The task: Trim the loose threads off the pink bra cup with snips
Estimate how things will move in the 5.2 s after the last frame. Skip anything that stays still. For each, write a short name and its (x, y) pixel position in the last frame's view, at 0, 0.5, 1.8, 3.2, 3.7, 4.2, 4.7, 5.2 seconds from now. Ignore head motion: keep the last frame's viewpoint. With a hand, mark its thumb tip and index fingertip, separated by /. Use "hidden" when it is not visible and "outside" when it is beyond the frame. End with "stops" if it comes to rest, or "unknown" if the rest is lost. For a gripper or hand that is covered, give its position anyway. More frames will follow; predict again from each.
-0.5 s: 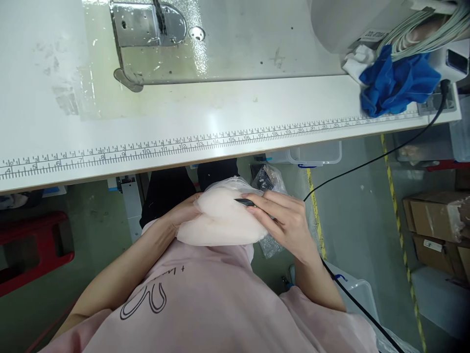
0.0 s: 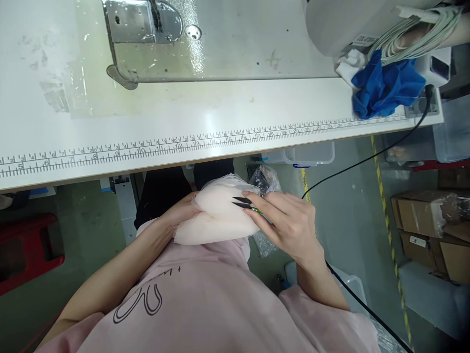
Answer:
green-handled thread snips: (252, 207) (252, 204) (264, 198) (262, 198) (265, 204) (265, 207) (263, 207) (267, 207)
right hand: (247, 207)/(246, 195) (249, 201)/(244, 195) (257, 198)/(251, 187) (256, 198)/(250, 191) (257, 204)/(253, 196) (258, 206)/(257, 197) stops

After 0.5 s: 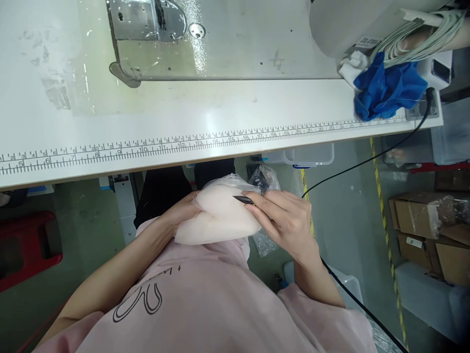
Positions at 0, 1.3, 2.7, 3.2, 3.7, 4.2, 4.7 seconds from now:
green-handled thread snips: (253, 204) (265, 198) (263, 198) (266, 205) (266, 207) (265, 208) (269, 207)
left hand: (223, 206)/(227, 195) (220, 218)/(219, 208) (223, 214)/(222, 207) (222, 219)/(222, 211) stops
right hand: (251, 201)/(246, 195) (258, 198)/(252, 187) (257, 198)/(251, 192) (258, 204)/(255, 196) (260, 206)/(259, 198) stops

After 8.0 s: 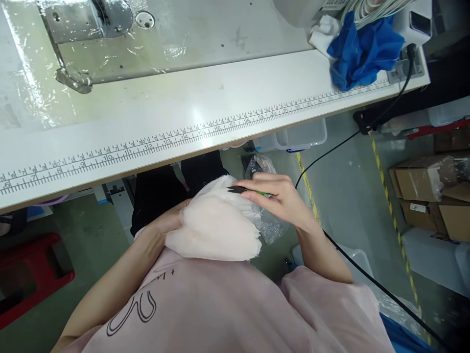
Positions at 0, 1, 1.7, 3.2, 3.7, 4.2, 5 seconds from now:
pale pink bra cup stack: (216, 223) (218, 224) (212, 217) (210, 211) (207, 210) stops
green-handled thread snips: (248, 191) (235, 175) (240, 182) (251, 178) (238, 198) (230, 198) (230, 198)
left hand: (211, 222)/(217, 209) (214, 227)/(217, 212) (210, 221)/(215, 208) (202, 211)/(201, 205) (205, 206)/(209, 198) (208, 202)/(217, 182) (206, 214)/(209, 198)
right hand: (242, 193)/(231, 184) (219, 183)/(224, 188) (221, 186)/(224, 191) (237, 179)/(230, 167) (232, 202)/(224, 190) (225, 201)/(219, 190) (227, 200)/(219, 192)

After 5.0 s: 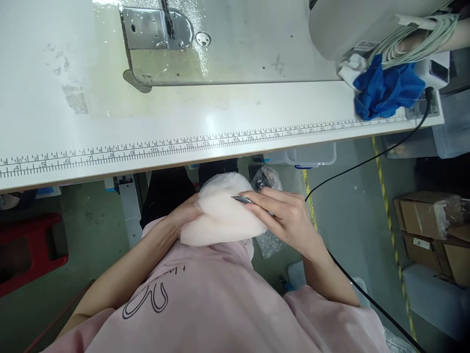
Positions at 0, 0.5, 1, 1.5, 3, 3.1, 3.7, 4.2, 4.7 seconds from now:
pale pink bra cup stack: (223, 212) (225, 215) (228, 217) (227, 217) (227, 223) (227, 221) (226, 217) (227, 217) (229, 220)
green-handled thread snips: (252, 203) (257, 195) (267, 178) (262, 195) (252, 188) (258, 185) (262, 201) (259, 199) (257, 198)
left hand: (226, 215)/(227, 200) (227, 220)/(230, 206) (222, 218)/(230, 201) (223, 217)/(229, 206) (224, 226)/(230, 207) (224, 221)/(229, 208) (223, 216)/(231, 204) (222, 222)/(227, 205) (221, 226)/(227, 204)
right hand: (249, 204)/(241, 196) (242, 194)/(245, 200) (249, 178)/(248, 181) (253, 194)/(248, 184) (233, 198)/(235, 184) (243, 194)/(242, 180) (253, 202)/(249, 190) (252, 197)/(245, 188) (249, 195)/(242, 188)

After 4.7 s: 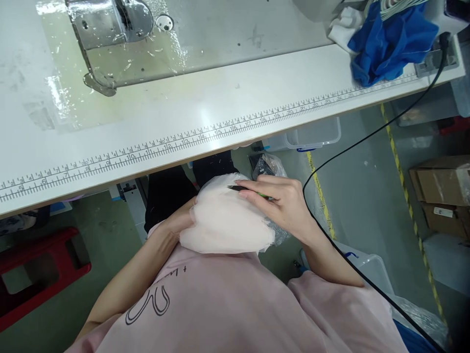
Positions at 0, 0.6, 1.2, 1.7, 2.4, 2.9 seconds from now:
left hand: (218, 224)/(223, 201) (213, 227)/(216, 207) (215, 222)/(216, 206) (217, 223)/(220, 206) stops
right hand: (242, 190)/(234, 183) (240, 189)/(238, 174) (244, 194)/(241, 181) stops

